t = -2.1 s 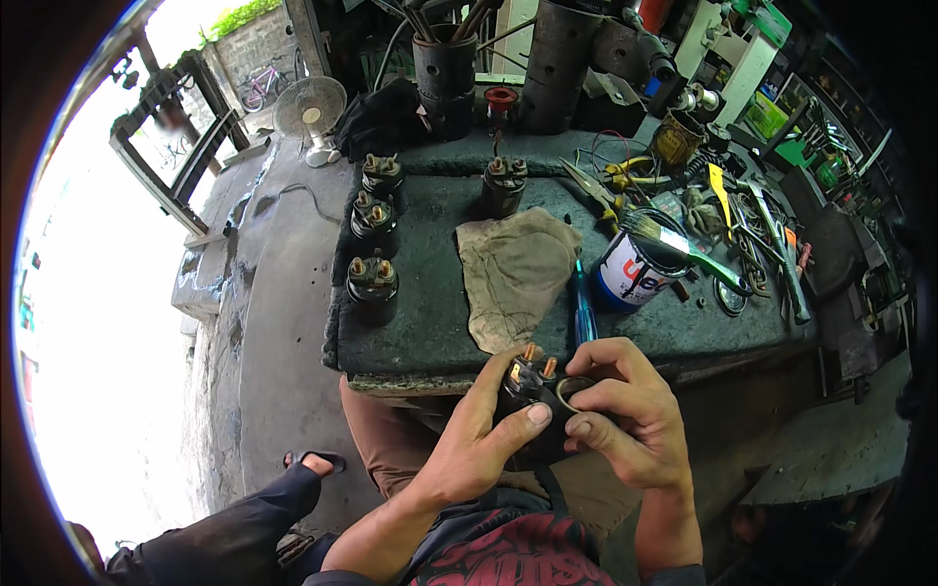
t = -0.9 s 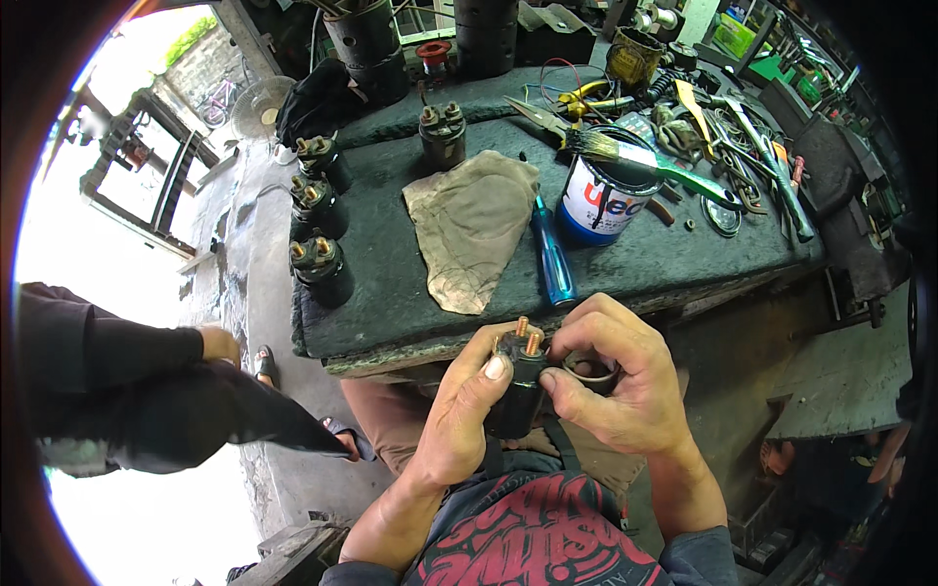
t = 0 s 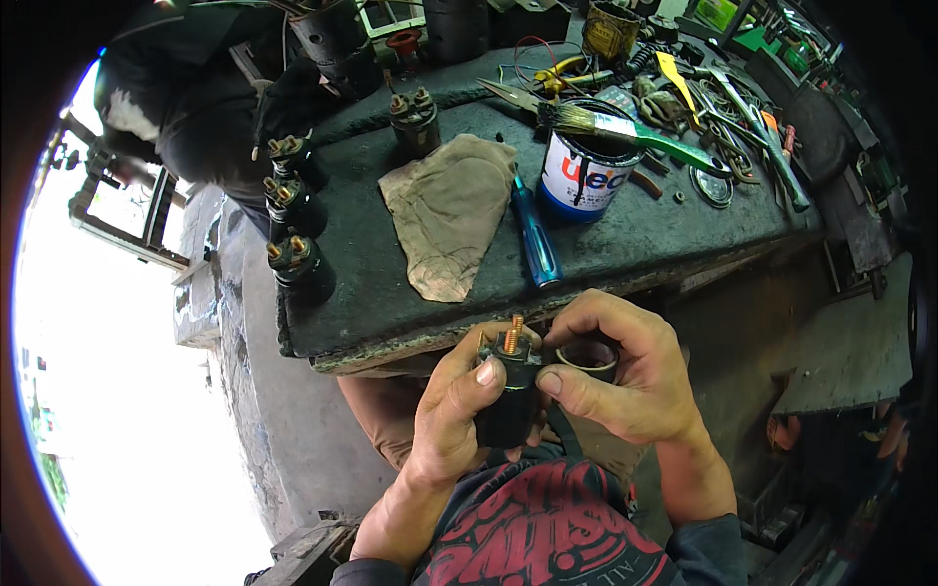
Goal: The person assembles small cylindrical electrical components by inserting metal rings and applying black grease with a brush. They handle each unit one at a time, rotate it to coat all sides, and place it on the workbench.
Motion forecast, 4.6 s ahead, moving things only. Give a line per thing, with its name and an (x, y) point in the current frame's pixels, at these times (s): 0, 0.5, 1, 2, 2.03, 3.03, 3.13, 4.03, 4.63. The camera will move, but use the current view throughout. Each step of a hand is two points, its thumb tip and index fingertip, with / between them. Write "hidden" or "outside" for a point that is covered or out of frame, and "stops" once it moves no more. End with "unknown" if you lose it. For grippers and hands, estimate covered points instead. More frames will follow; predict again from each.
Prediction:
black solenoid with copper studs: (510, 387) (515, 384) (509, 381) (503, 404) (503, 404) (511, 375) (517, 379) (510, 387) (515, 398)
roll of black electrical tape: (586, 360) (579, 362) (575, 364) (577, 368) (576, 369) (560, 367) (565, 371) (587, 361) (583, 372)
left hand: (486, 360)/(531, 338) (495, 370)/(524, 336) (492, 356)/(514, 334) (461, 357)/(518, 362) (460, 359)/(518, 363) (500, 345)/(521, 338) (504, 347)/(525, 340) (490, 354)/(520, 342) (468, 353)/(514, 341)
right hand: (541, 383)/(556, 345) (536, 386)/(539, 348) (526, 379)/(544, 356) (542, 404)/(560, 386) (542, 405)/(559, 386) (540, 397)/(563, 401) (542, 401)/(570, 395) (549, 383)/(583, 375) (555, 397)/(570, 400)

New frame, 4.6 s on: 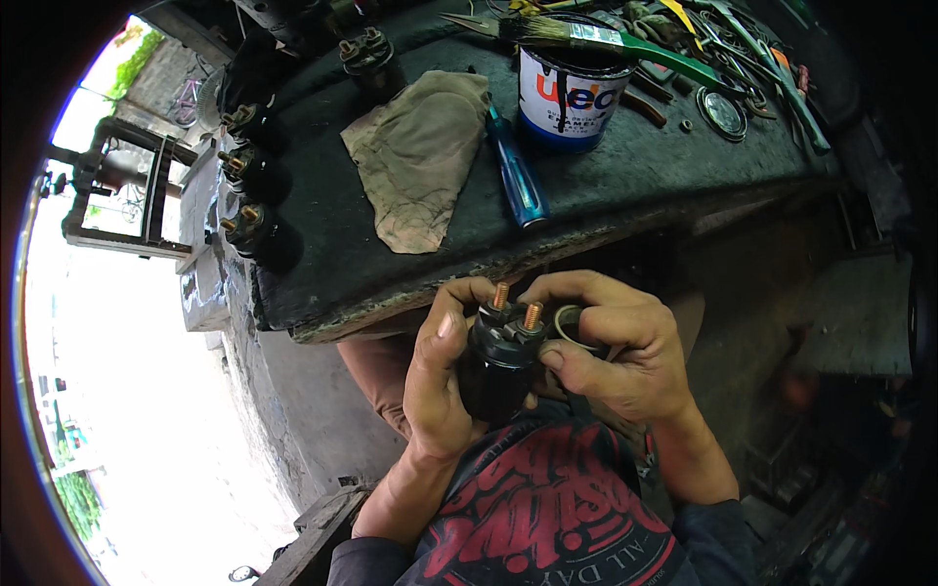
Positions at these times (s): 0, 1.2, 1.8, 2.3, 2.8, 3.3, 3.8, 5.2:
black solenoid with copper studs: (501, 360) (503, 357) (508, 361) (506, 352) (514, 356) (515, 357) (519, 372) (514, 378)
roll of black electrical tape: (580, 328) (613, 350) (619, 355) (625, 396) (638, 378) (635, 385) (623, 381) (623, 390)
left hand: (439, 312)/(500, 294) (470, 337)/(487, 293) (456, 331)/(494, 293) (481, 342)/(479, 291) (478, 342)/(482, 294) (482, 343)/(482, 294) (479, 336)/(513, 308) (473, 350)/(502, 318)
right hand: (547, 359)/(566, 361) (564, 365)/(616, 371) (569, 371)/(620, 378) (569, 408)/(625, 420) (582, 391)/(638, 406) (580, 403)/(634, 412) (574, 402)/(621, 405) (574, 409)/(622, 417)

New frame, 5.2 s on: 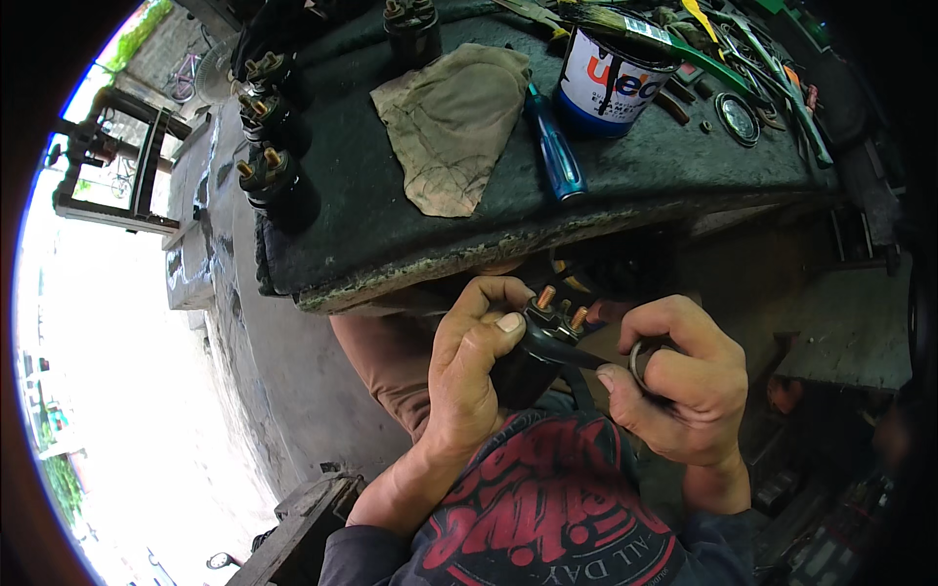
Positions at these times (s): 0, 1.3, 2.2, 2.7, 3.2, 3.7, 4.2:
black solenoid with copper studs: (538, 353) (575, 347) (567, 299) (526, 333) (528, 337) (533, 341) (543, 343)
roll of black electrical tape: (654, 365) (643, 347) (610, 326) (590, 314) (603, 344) (615, 350) (627, 353)
left hand: (500, 322)/(526, 293) (572, 343)/(571, 317) (566, 291)/(562, 285) (499, 291)/(536, 282) (505, 310)/(518, 286) (512, 311)/(514, 284) (513, 313)/(529, 286)
right hand: (604, 384)/(652, 391) (608, 376)/(604, 356) (583, 305)/(571, 288) (559, 346)/(559, 293) (563, 349)/(573, 316) (575, 354)/(588, 333) (579, 368)/(591, 342)

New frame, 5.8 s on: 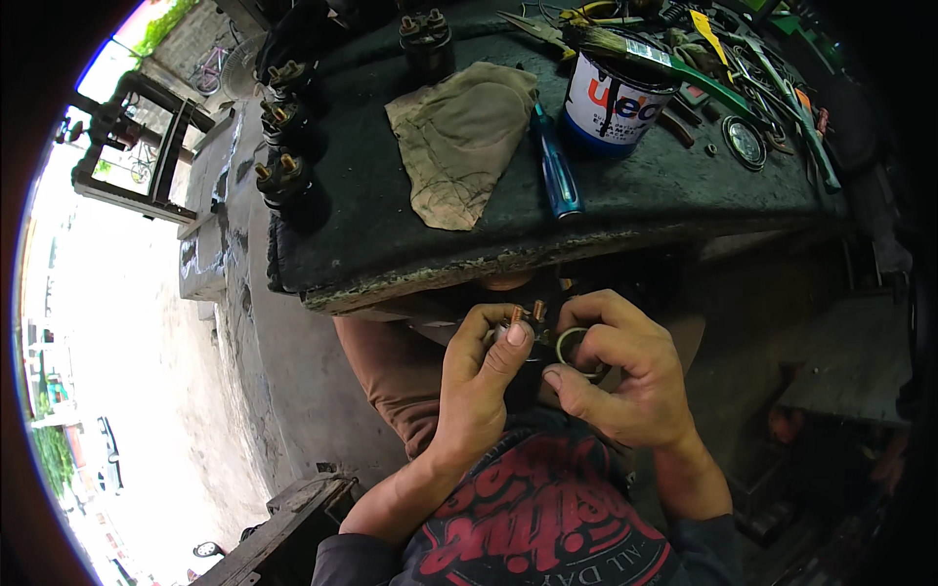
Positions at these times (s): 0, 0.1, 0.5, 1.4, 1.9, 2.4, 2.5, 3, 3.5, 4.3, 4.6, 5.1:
black solenoid with copper studs: (522, 356) (522, 356) (519, 355) (529, 358) (550, 317) (545, 314) (543, 313) (515, 329) (491, 354) (490, 367) stops
roll of black electrical tape: (582, 352) (582, 353) (599, 351) (605, 354) hidden hidden hidden hidden (565, 341) (572, 361) (581, 380) (589, 380)
left hand: (512, 323)/(528, 317) (517, 323)/(526, 315) (508, 320)/(523, 310) (508, 330)/(542, 315) (565, 311)/(572, 309) (560, 321)/(557, 301) (556, 317)/(550, 290) (519, 317)/(517, 292) (475, 320)/(505, 304) (450, 315)/(506, 312) (460, 318)/(503, 314) (461, 322)/(503, 318)
right hand: (550, 383)/(576, 368) (551, 383)/(574, 366) (559, 359)/(566, 326) (562, 374)/(574, 346) (583, 332)/(586, 318) (568, 323)/(573, 318) (572, 326)/(575, 316) (544, 339)/(542, 313) (528, 359)/(534, 320) (527, 381)/(539, 345) (537, 389)/(555, 361) (544, 387)/(563, 356)

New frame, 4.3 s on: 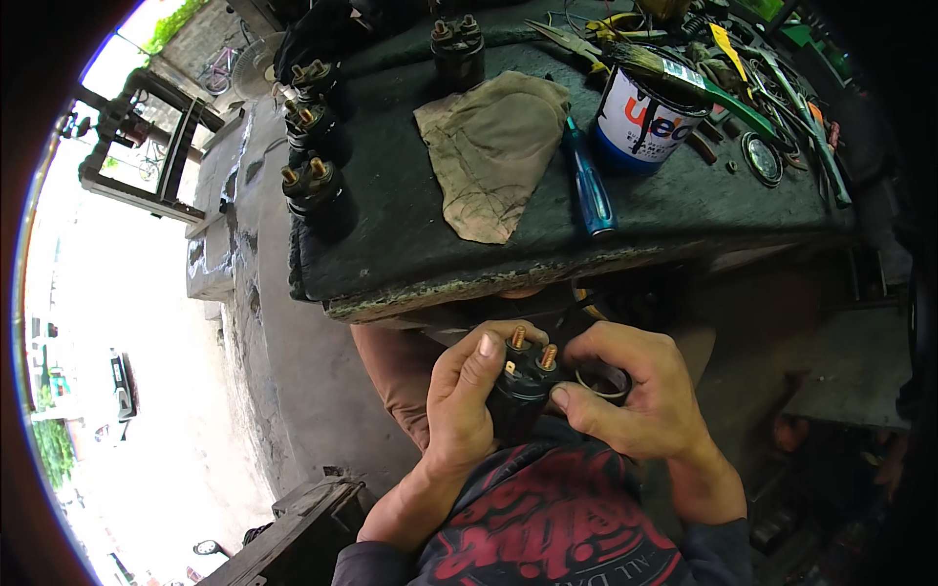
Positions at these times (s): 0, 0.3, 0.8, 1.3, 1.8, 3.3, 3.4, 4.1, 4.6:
black solenoid with copper studs: (522, 388) (526, 386) (527, 388) (541, 388) (535, 397) (532, 386) stops
roll of black electrical tape: (602, 382) (612, 401) (619, 401) (620, 392) (603, 383) (605, 400) (605, 401) (605, 395) (597, 375)
left hand: (485, 337)/(537, 332) (494, 340)/(533, 334) (497, 345)/(533, 339) (507, 344)/(546, 341) (513, 361)/(543, 350) (534, 358)/(522, 327) (532, 359)/(522, 327) (531, 360)/(521, 322) (510, 347)/(535, 330)
right hand: (558, 402)/(570, 366) (568, 410)/(586, 383) (575, 408)/(595, 378) (577, 410)/(594, 377) (558, 404)/(564, 365) (574, 406)/(576, 381) (573, 407)/(576, 383) (569, 399)/(580, 391) (556, 391)/(575, 370)

